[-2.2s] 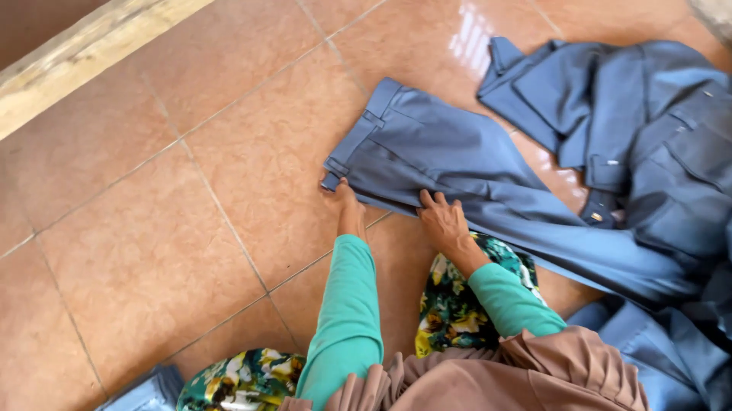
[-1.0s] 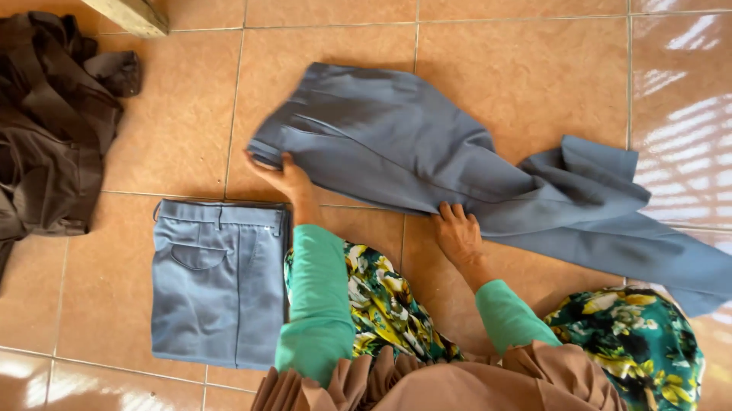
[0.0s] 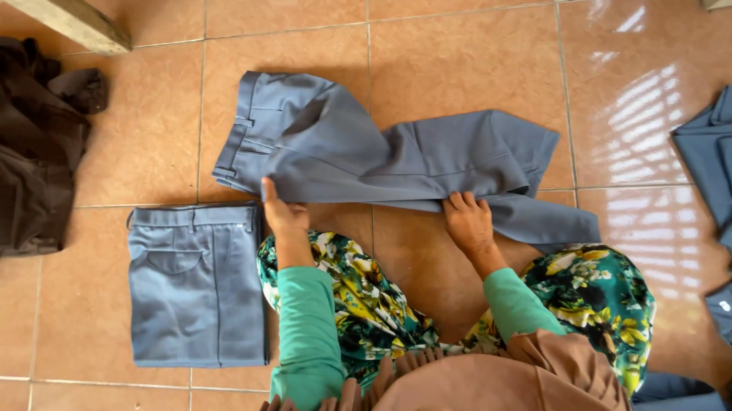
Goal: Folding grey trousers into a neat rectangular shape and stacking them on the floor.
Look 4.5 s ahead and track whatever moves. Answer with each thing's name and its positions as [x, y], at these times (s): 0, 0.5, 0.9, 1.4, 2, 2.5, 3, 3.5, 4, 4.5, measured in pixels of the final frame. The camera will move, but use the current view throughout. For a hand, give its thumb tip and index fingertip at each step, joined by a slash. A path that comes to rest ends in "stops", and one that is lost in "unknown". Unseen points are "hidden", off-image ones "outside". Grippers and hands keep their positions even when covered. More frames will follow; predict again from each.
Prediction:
grey trousers: [383, 160] [352, 178] [356, 182] [345, 191] [322, 181] [345, 145] [358, 174] [361, 167] stops
left hand: [262, 171]/[272, 183] [261, 179]/[255, 201] [290, 196]/[290, 210] [258, 204]/[273, 222] [227, 176]/[243, 173] [225, 175]/[234, 168] [254, 207]/[229, 222] [413, 179]/[411, 155] [422, 172]/[417, 148] [386, 173]/[371, 153]
right hand: [452, 205]/[449, 209] [465, 198]/[470, 195] [495, 190]/[510, 189] [501, 249]/[531, 219] [464, 225]/[448, 213] [526, 191]/[497, 172] [514, 241]/[494, 225] [442, 177]/[446, 156] [444, 177]/[452, 153] [533, 197]/[541, 193]

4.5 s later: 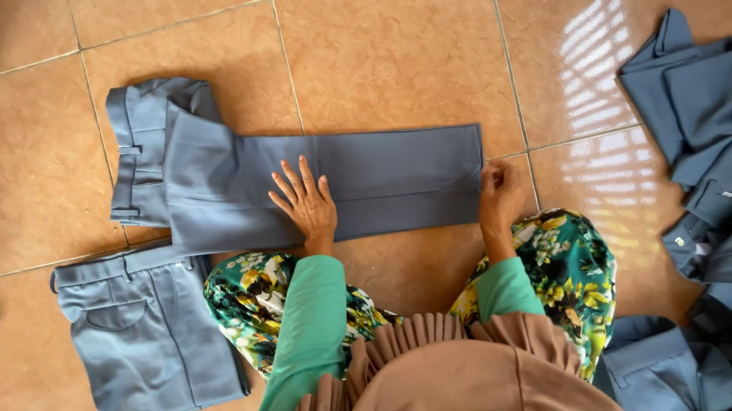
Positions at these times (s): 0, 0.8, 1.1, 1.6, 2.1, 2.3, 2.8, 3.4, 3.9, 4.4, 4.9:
grey trousers: [286, 183] [289, 184] [292, 185] [407, 180] [351, 148] [349, 146] [346, 147] [353, 148] [381, 185] [405, 182] [395, 181]
left hand: [323, 177]/[301, 158] [326, 189]/[305, 172] [331, 192]/[309, 174] [469, 191]/[459, 164] [332, 164]/[353, 162] [362, 172]/[351, 165] [406, 169]/[400, 141] [367, 192]/[357, 167] [405, 227]/[394, 202] [308, 194]/[320, 199] [321, 228]/[295, 211]
right hand: [485, 171]/[492, 165] [475, 185]/[491, 179] [458, 178]/[479, 175] [631, 129]/[629, 93] [366, 165]/[383, 136] [412, 159]/[417, 143] [391, 159]/[394, 136] [497, 159]/[520, 140] [536, 183]/[544, 153] [352, 228]/[360, 185] [424, 216]/[440, 191]

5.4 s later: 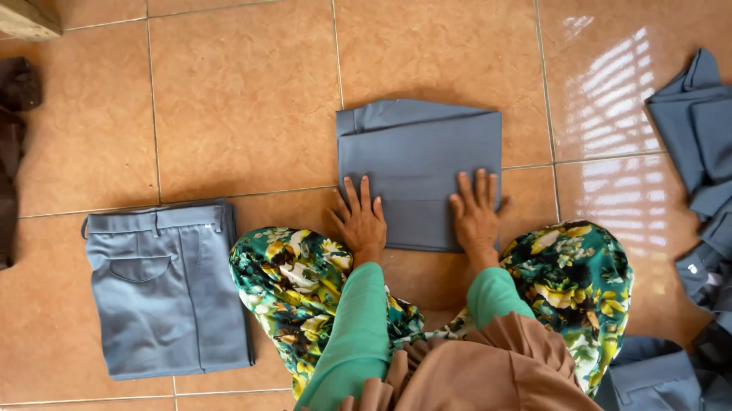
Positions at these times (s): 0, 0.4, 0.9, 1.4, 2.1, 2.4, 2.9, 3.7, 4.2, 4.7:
grey trousers: [420, 174] [420, 174] [420, 174] [420, 174] [420, 176] [405, 200] [400, 179] [417, 169] [417, 169] [423, 171]
left hand: [378, 199]/[365, 177] [375, 197]/[363, 175] [377, 194]/[365, 172] [371, 190]/[357, 169] [374, 207]/[346, 206] [360, 219]/[359, 212] [424, 170]/[419, 150] [436, 197]/[427, 168] [357, 173]/[332, 153] [377, 166]/[358, 171]
right hand: [454, 197]/[462, 173] [371, 191]/[371, 169] [465, 135]/[483, 110] [467, 181]/[480, 159] [435, 255]/[450, 195] [446, 256]/[438, 210] [439, 233]/[447, 214] [454, 187]/[464, 166] [449, 184]/[460, 162] [455, 182]/[475, 165]

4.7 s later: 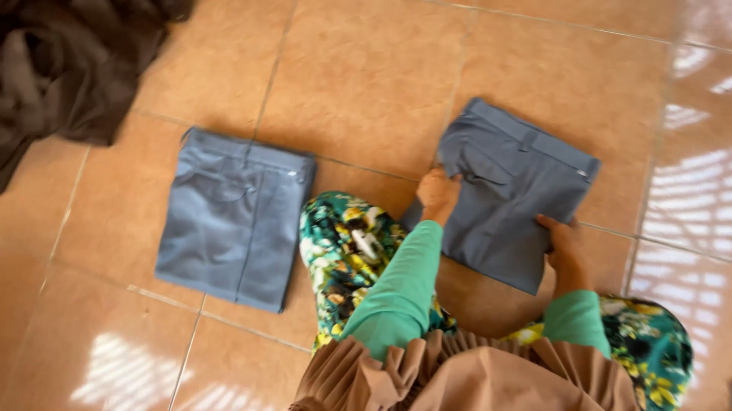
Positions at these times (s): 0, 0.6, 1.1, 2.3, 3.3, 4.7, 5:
grey trousers: [509, 194] [271, 156] [235, 221] stops
left hand: [461, 175]/[440, 174] [218, 131]/[177, 107] [196, 215]/[168, 204] [261, 182]/[243, 168] [438, 153]/[426, 132] [697, 410]/[682, 396] [710, 379]/[690, 367]
right hand: [536, 215]/[559, 207] [309, 167]/[330, 154] [272, 246]/[297, 223] [273, 191]/[265, 161] [457, 167]/[479, 137] outside outside

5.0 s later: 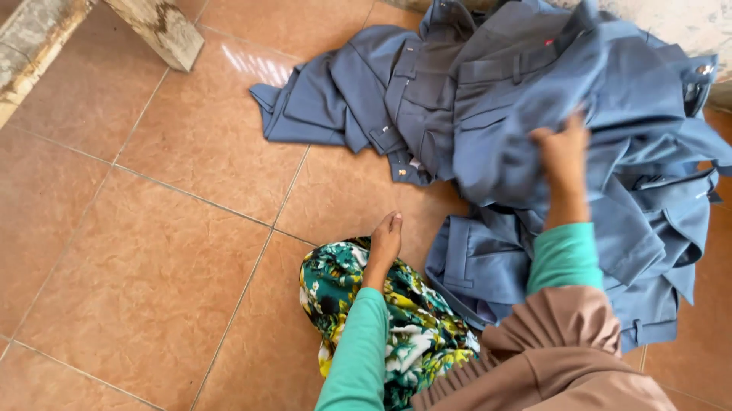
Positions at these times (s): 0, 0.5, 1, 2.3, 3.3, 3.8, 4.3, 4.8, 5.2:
grey trousers: [560, 120] [487, 184] [452, 189] [340, 193] [212, 338] [206, 349] [218, 346] [211, 347] [197, 371]
left hand: [398, 213]/[397, 210] [354, 185]/[344, 194] [329, 213]/[317, 205] [214, 261]/[218, 275] outside outside outside outside/[197, 410] outside
right hand: [529, 131]/[554, 97] [372, 246]/[361, 221] [396, 190]/[414, 174] [290, 238]/[258, 231] [213, 377]/[194, 388] [172, 386]/[165, 396] [219, 406]/[216, 408] [232, 373]/[225, 389] [253, 370]/[252, 359]

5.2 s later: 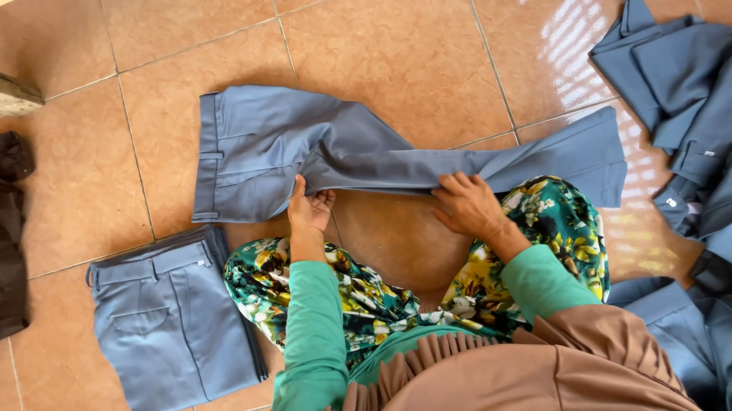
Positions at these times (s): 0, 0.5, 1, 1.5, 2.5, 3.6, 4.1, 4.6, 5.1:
grey trousers: [389, 160] [367, 136] [321, 173] [314, 173] [315, 138] [330, 158] [322, 153] [323, 156] [314, 158]
left hand: [296, 172]/[311, 180] [270, 144]/[287, 152] [182, 204]/[202, 201] [319, 201]/[330, 218] [251, 123]/[259, 143] [322, 191]/[312, 201] [305, 182]/[283, 177] [254, 177]/[244, 165] [259, 182]/[251, 170]
right hand: [433, 201]/[441, 193] [490, 125]/[492, 130] [399, 219]/[383, 215] [410, 198]/[405, 196] [475, 119]/[467, 113] [460, 155]/[481, 142] [477, 115]/[478, 117] [466, 137]/[479, 134] [455, 201]/[461, 202]

